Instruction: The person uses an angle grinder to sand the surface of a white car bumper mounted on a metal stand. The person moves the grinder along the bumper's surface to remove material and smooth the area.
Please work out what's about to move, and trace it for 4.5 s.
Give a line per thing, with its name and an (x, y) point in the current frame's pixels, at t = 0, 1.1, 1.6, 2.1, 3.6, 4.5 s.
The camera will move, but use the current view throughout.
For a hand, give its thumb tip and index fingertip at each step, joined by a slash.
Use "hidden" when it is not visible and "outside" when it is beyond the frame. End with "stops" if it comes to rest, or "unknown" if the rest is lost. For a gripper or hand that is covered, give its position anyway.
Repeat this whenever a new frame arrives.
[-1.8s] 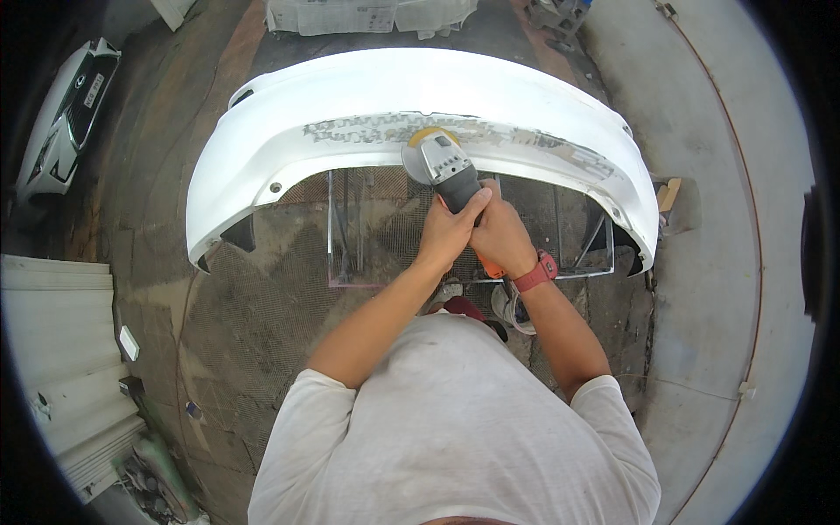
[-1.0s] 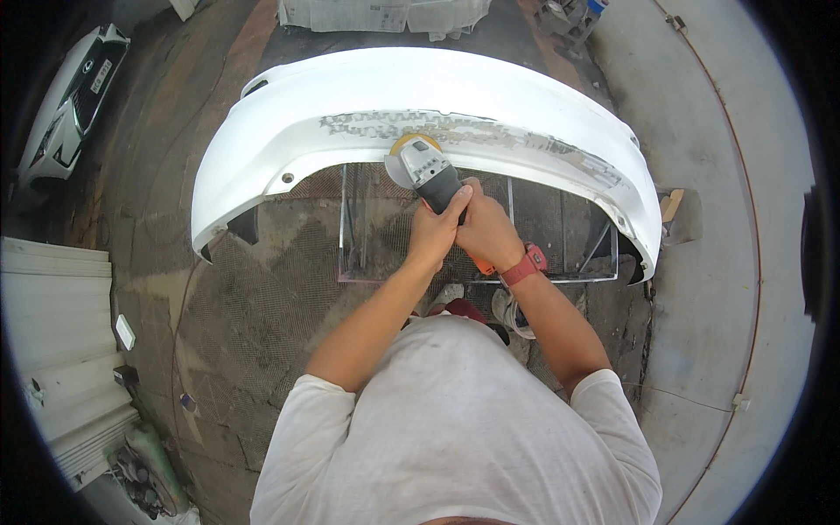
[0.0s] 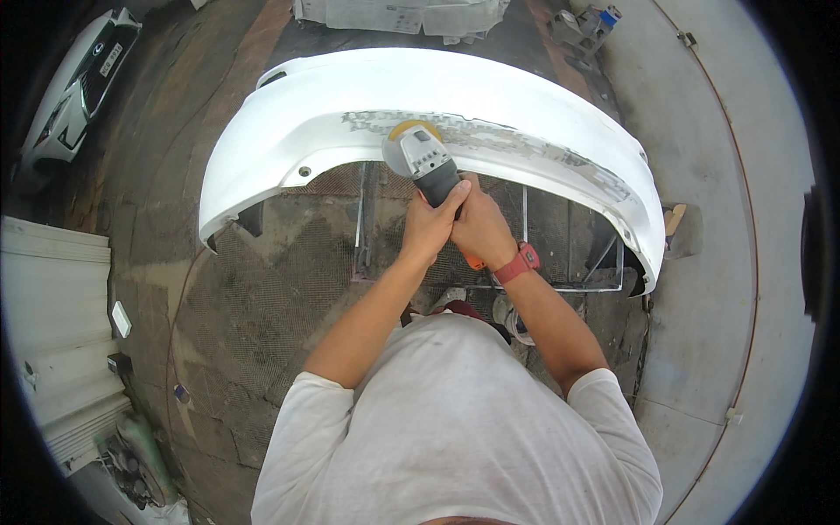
angle grinder with yellow disc: (430, 168) (389, 166) (380, 160) (445, 177) (522, 182) (530, 190)
left hand: (465, 184)/(453, 184) (422, 170)/(415, 173) (412, 166)/(409, 170) (477, 196)/(468, 196) (549, 203)/(529, 198) (558, 211)/(537, 204)
right hand: (440, 205)/(458, 189) (407, 199)/(421, 182) (401, 198)/(415, 177) (448, 218)/(470, 205) (521, 223)/(535, 208) (527, 228)/(541, 215)

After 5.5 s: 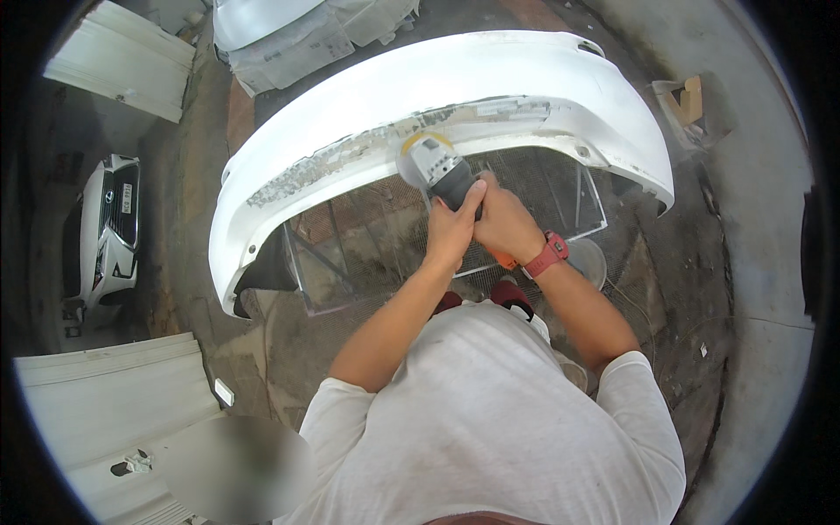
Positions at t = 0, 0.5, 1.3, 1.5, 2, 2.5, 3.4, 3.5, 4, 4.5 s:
angle grinder with yellow disc: (446, 175) (416, 174) (404, 167) (412, 178) (435, 173) (458, 171) (485, 160) (484, 163) stops
left hand: (479, 183)/(473, 184) (446, 177)/(444, 178) (434, 173)/(431, 174) (445, 182)/(442, 184) (467, 180)/(463, 183) (493, 177)/(486, 181) (518, 174)/(503, 172) stops
right hand: (464, 210)/(480, 193) (442, 209)/(452, 187) (428, 205)/(439, 181) (436, 214)/(447, 187) (454, 213)/(468, 190) (477, 210)/(491, 187) (497, 200)/(516, 183) (497, 203)/(513, 185) (492, 204)/(499, 185) (496, 200)/(505, 183)

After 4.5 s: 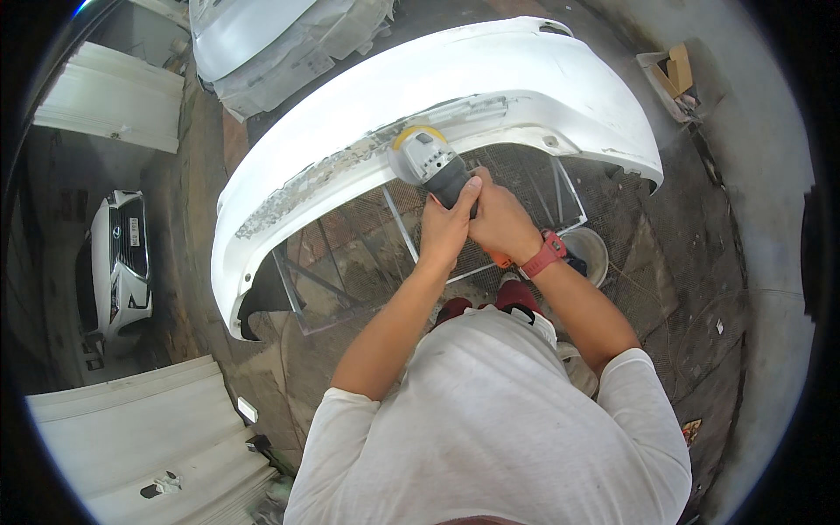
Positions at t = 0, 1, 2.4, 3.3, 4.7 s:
angle grinder with yellow disc: (441, 172) (471, 175) (469, 164) (505, 158) (537, 150)
left hand: (475, 180)/(467, 181) (502, 187)/(489, 188) (505, 171)/(489, 172) (539, 169)/(516, 171) (569, 162)/(552, 166)
right hand: (462, 207)/(472, 188) (486, 217)/(499, 190) (497, 197)/(497, 167) (527, 194)/(529, 166) (553, 186)/(565, 162)

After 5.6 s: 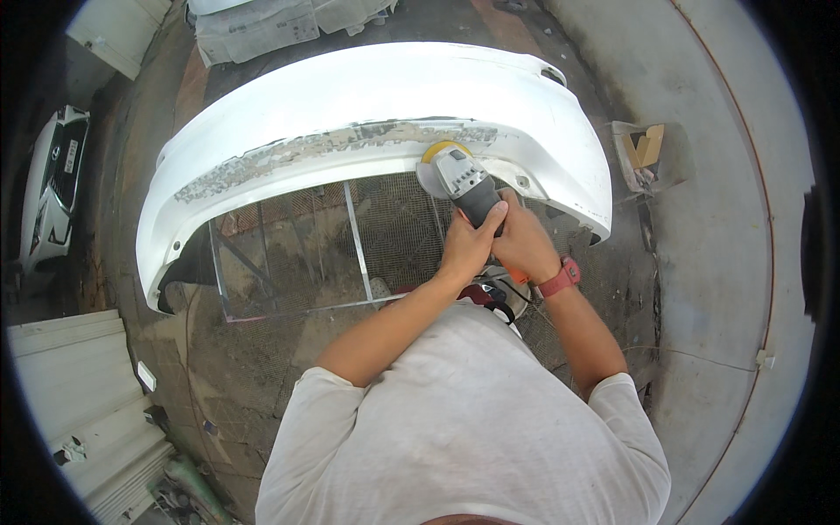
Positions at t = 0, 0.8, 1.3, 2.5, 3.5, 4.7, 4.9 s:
angle grinder with yellow disc: (470, 189) (454, 188) (445, 188) (433, 184) (439, 186) (497, 177) (487, 179)
left hand: (504, 204)/(483, 200) (488, 203)/(471, 200) (477, 202)/(460, 197) (463, 202)/(449, 196) (470, 201)/(461, 195) (526, 199)/(508, 191) (520, 199)/(503, 192)
right hand: (489, 227)/(496, 203) (471, 228)/(482, 203) (461, 225)/(473, 202) (446, 224)/(461, 200) (456, 226)/(469, 200) (504, 219)/(518, 194) (498, 221)/(511, 196)

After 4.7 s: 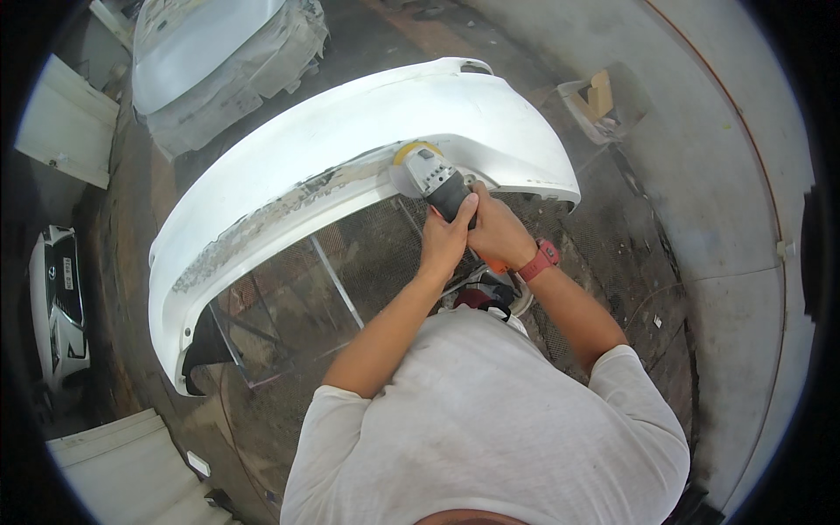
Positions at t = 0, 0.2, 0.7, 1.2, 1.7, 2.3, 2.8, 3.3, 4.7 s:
angle grinder with yellow disc: (441, 185) (433, 190) (425, 194) (442, 187) (430, 196) (390, 208) (384, 210) (395, 209) (376, 212)
left hand: (473, 195)/(458, 193) (466, 197)/(454, 195) (458, 204)/(444, 202) (472, 199)/(457, 199) (460, 206)/(448, 205) (422, 216)/(407, 216) (417, 217)/(404, 218) (426, 217)/(413, 216) (406, 217)/(397, 216)
right hand: (460, 220)/(468, 192) (456, 224)/(462, 197) (446, 232)/(453, 204) (459, 224)/(470, 200) (445, 230)/(458, 205) (414, 240)/(420, 215) (407, 244)/(415, 218) (414, 244)/(423, 216) (403, 241)/(406, 214)

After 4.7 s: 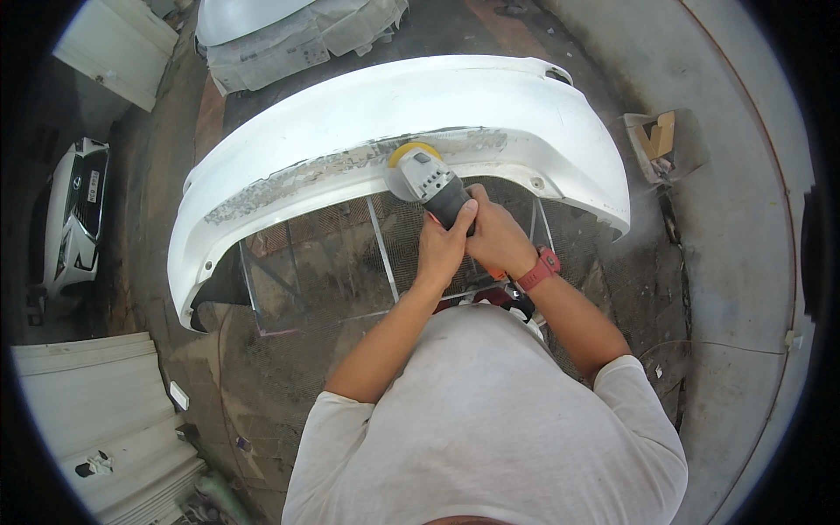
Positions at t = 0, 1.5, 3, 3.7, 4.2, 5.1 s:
angle grinder with yellow disc: (438, 190) (468, 193) (492, 193) (444, 189) (424, 200) (429, 190)
left hand: (468, 204)/(457, 200) (496, 209)/(482, 205) (521, 209)/(508, 206) (476, 205)/(461, 201) (453, 208)/(448, 206) (459, 204)/(448, 201)
right hand: (460, 227)/(467, 200) (481, 233)/(496, 210) (505, 230)/(515, 208) (460, 230)/(474, 206) (448, 237)/(455, 209) (447, 228)/(458, 202)

